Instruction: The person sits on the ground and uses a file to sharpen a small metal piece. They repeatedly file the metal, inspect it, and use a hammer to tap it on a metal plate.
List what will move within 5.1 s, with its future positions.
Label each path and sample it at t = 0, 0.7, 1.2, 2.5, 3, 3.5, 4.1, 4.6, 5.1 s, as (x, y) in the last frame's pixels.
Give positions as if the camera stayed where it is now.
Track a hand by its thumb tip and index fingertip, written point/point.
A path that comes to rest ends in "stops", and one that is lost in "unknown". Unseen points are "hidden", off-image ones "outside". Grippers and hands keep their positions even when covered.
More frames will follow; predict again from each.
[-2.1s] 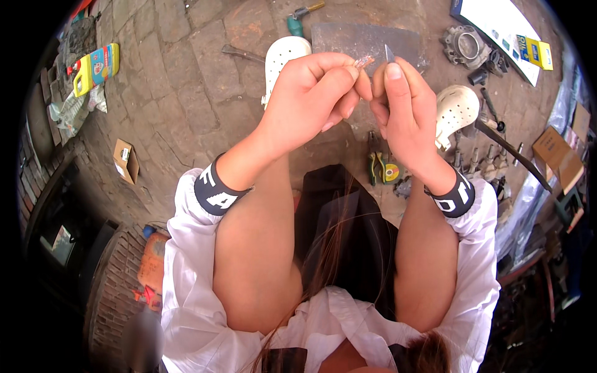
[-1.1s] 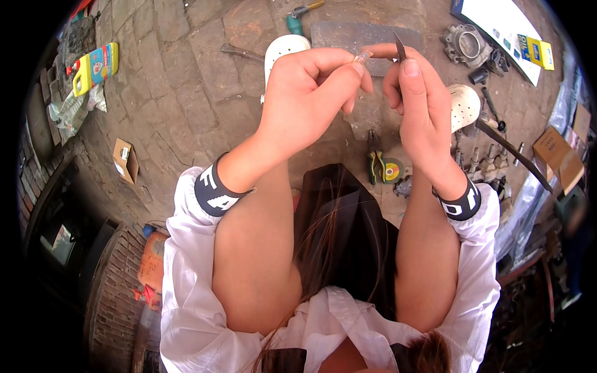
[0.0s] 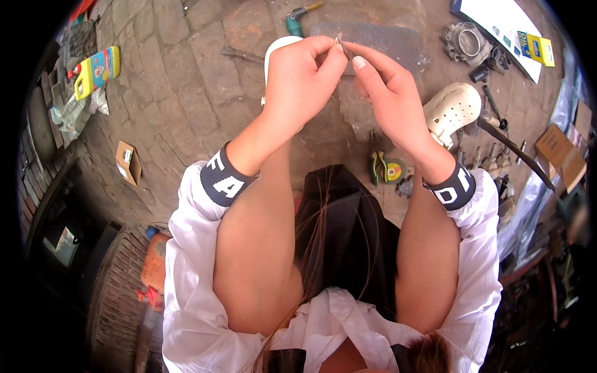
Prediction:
small clear plastic and copper piece: (338, 39) (338, 53) hidden (366, 49) (367, 44) (365, 61) (358, 72) (362, 82) (354, 73)
slim steel scalpel knife: (350, 55) (356, 53) hidden (397, 73) (397, 73) (403, 54) (406, 63) (389, 127) (416, 73)
left hand: (335, 53)/(341, 58) (330, 55)/(319, 55) (334, 46)/(328, 43) (357, 51)/(358, 57) (362, 50)/(365, 50) (355, 53)/(365, 61) (349, 66)/(351, 58) (347, 91)/(348, 76) (340, 75)/(342, 61)
right hand: (356, 64)/(344, 50) (360, 58)/(369, 54) (354, 51)/(368, 49) (373, 52)/(372, 55) (379, 47)/(378, 50) (378, 60)/(379, 53) (365, 74)/(369, 61) (371, 96)/(385, 89) (392, 94)/(380, 66)

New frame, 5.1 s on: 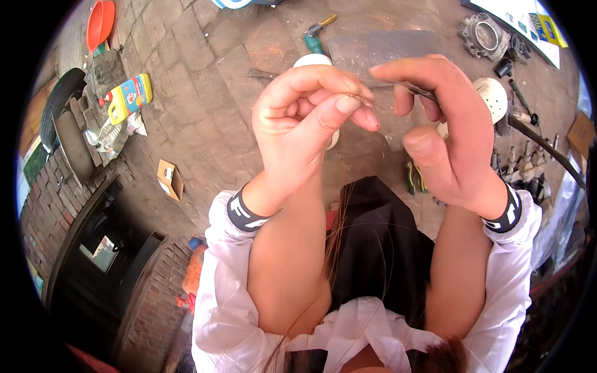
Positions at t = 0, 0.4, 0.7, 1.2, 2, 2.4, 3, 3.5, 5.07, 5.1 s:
small clear plastic and copper piece: (362, 99) (358, 111) (359, 116) (358, 120) (343, 127) (349, 111) (352, 82) (373, 77) hidden hidden
slim steel scalpel knife: (420, 91) (388, 116) (383, 126) (370, 132) (367, 135) (369, 118) (376, 94) (411, 76) hidden hidden
left hand: (348, 102)/(348, 88) (342, 109)/(346, 95) (338, 112)/(341, 102) (334, 116)/(340, 112) (323, 122)/(329, 116) (330, 110)/(332, 90) (339, 85)/(342, 70) (361, 84)/(370, 76) (358, 49)/(356, 46) (358, 50)/(356, 48)
right hand: (395, 120)/(387, 88) (387, 126)/(388, 112) (385, 130)/(387, 116) (376, 137)/(379, 132) (373, 138)/(377, 135) (379, 121)/(379, 122) (379, 99)/(380, 100) (380, 86)/(382, 91) (381, 55)/(387, 52) (382, 55)/(388, 53)

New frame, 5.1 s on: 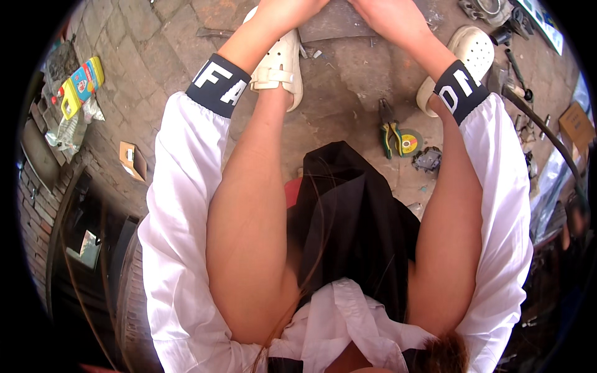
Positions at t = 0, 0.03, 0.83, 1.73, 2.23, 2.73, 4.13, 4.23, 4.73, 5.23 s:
left hand: outside outside outside outside outside outside (330, 1)/outside (329, 2)/(328, 0) (341, 1)/outside outside
right hand: (358, 2)/outside (359, 3)/(366, 0) (361, 7)/(362, 2) (360, 4)/(358, 1) (362, 7)/(357, 0) (363, 9)/(359, 2) (349, 5)/(355, 1) (347, 6)/(351, 2) (357, 4)/(361, 1) (359, 4)/outside

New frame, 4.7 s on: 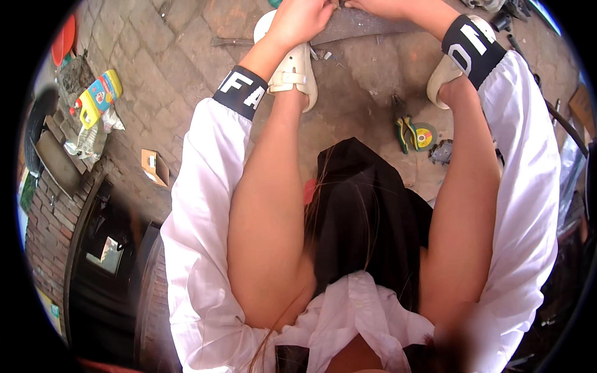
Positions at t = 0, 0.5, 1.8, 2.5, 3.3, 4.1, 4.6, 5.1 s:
slim steel scalpel knife: (347, 6) hidden hidden hidden outside stops
heavy hammer with dark handle: (556, 115) (556, 115) (556, 115) (556, 115) (556, 115) (555, 118) (552, 171) (152, 176)
left hand: (334, 5)/(332, 2) (324, 1)/outside (320, 0)/outside (319, 4)/(322, 2) (328, 17)/(323, 23) (219, 90)/(229, 101) (236, 84)/(244, 95) (308, 33)/(303, 43)
right hand: (349, 5)/(353, 2) (352, 5)/outside (351, 8)/(348, 2) (365, 4)/outside (507, 80)/(506, 72) (511, 69)/(513, 65) (529, 104)/(536, 106) (376, 9)/(375, 55)

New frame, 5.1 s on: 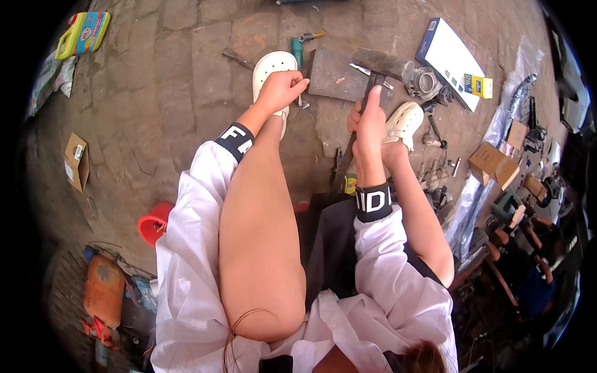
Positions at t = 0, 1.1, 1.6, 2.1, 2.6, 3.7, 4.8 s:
heavy hammer with dark handle: (370, 93) (343, 97) (368, 100) (390, 104) (390, 109) (356, 128) (322, 158)
left hand: (306, 84)/(296, 89) (303, 82)/(295, 88) (303, 81)/(294, 88) (305, 81)/(297, 87) (303, 82)/(295, 89) (302, 81)/(294, 87) (326, 76)/(329, 66)
right hand: (379, 88)/(364, 113) (351, 102)/(346, 121) (373, 106)/(357, 125) (411, 118)/(380, 125) (412, 112)/(384, 126) (363, 122)/(348, 143) (373, 76)/(381, 73)

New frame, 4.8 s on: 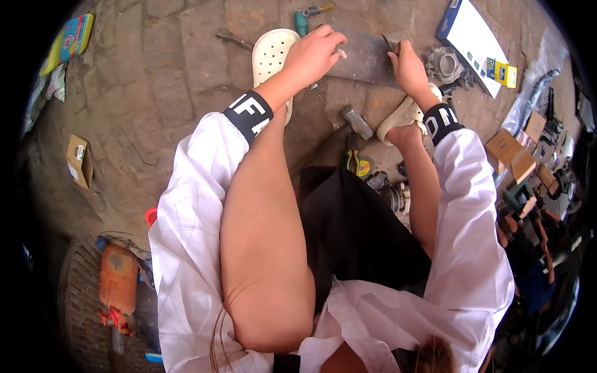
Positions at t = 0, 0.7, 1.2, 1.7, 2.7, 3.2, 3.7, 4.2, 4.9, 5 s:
small clear plastic and copper piece: (341, 53) (356, 66) (357, 76) (354, 81) (356, 77) (357, 80) (359, 85) (354, 80) stops
slim steel scalpel knife: (392, 48) (375, 63) (358, 79) (356, 82) (355, 73) (353, 74) hidden hidden (363, 68) (357, 77)
left hand: (336, 53)/(340, 43) (333, 62)/(337, 53) (323, 86)/(340, 69) (325, 87)/(340, 69) (331, 85)/(333, 73) (334, 85)/(336, 70) (339, 86)/(342, 71) (340, 84)/(333, 76) stops
right hand: (389, 53)/(398, 50) (366, 60)/(365, 62) (353, 73)/(357, 64) (352, 75)/(348, 64) (354, 75)/(348, 60) (355, 78)/(348, 63) (353, 75)/(345, 56) (353, 74)/(345, 56) (363, 59)/(360, 46) (357, 72)/(352, 62)

